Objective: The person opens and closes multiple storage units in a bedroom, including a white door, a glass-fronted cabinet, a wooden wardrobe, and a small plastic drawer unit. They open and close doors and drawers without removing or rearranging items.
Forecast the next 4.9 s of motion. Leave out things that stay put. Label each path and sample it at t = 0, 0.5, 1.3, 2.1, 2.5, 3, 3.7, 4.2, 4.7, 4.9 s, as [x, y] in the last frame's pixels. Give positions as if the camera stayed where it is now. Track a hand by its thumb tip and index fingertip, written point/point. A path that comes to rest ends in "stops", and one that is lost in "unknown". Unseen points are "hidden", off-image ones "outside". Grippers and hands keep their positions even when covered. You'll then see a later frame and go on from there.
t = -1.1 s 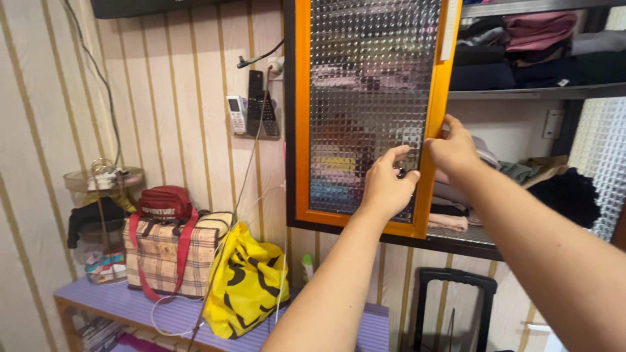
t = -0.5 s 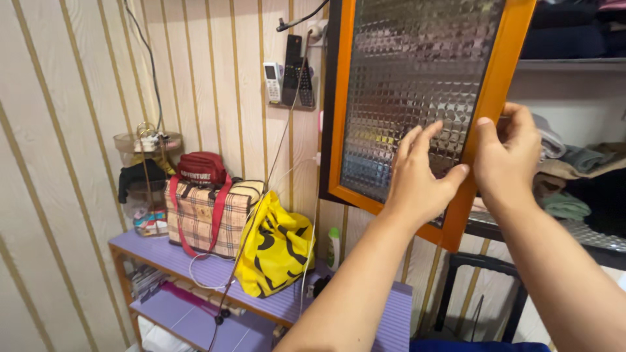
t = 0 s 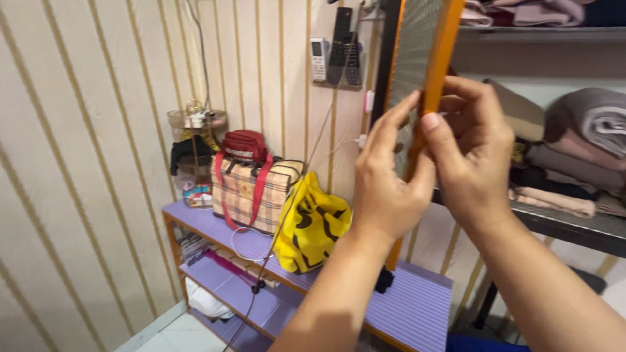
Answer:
orange-framed glass cabinet door: [415, 93] [317, 89] [266, 107] [266, 107] [266, 107] [266, 107] hidden hidden hidden hidden
left hand: [428, 144]/[412, 97] [278, 139]/[260, 97] [255, 167]/[237, 121] [337, 204]/[325, 152] [423, 217]/[421, 163] outside unknown
right hand: [428, 116]/[439, 88] [306, 158]/[298, 121] [281, 177]/[271, 137] [327, 173]/[326, 154] [440, 193]/[433, 179] outside unknown

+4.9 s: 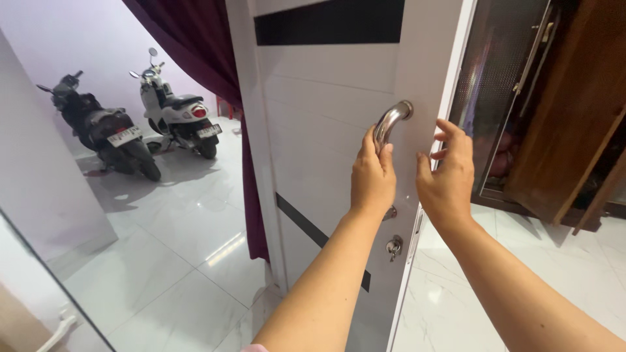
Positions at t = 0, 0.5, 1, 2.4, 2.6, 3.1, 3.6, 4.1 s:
white door with black stripes: [335, 158] [359, 152] [376, 127] [368, 117] [368, 119] [373, 130] stops
left hand: [389, 145]/[373, 127] [442, 130]/[429, 125] [468, 111]/[456, 108] [452, 105]/[451, 88] [449, 111]/[451, 99] [420, 124]/[417, 118] [346, 128]/[339, 125] [229, 117]/[219, 120]
right hand: [421, 156]/[439, 124] [461, 136]/[475, 131] [475, 110]/[482, 107] [456, 83]/[453, 90] [456, 87]/[455, 86] [438, 122]/[460, 96] [354, 131]/[357, 111] [229, 128]/[222, 117]

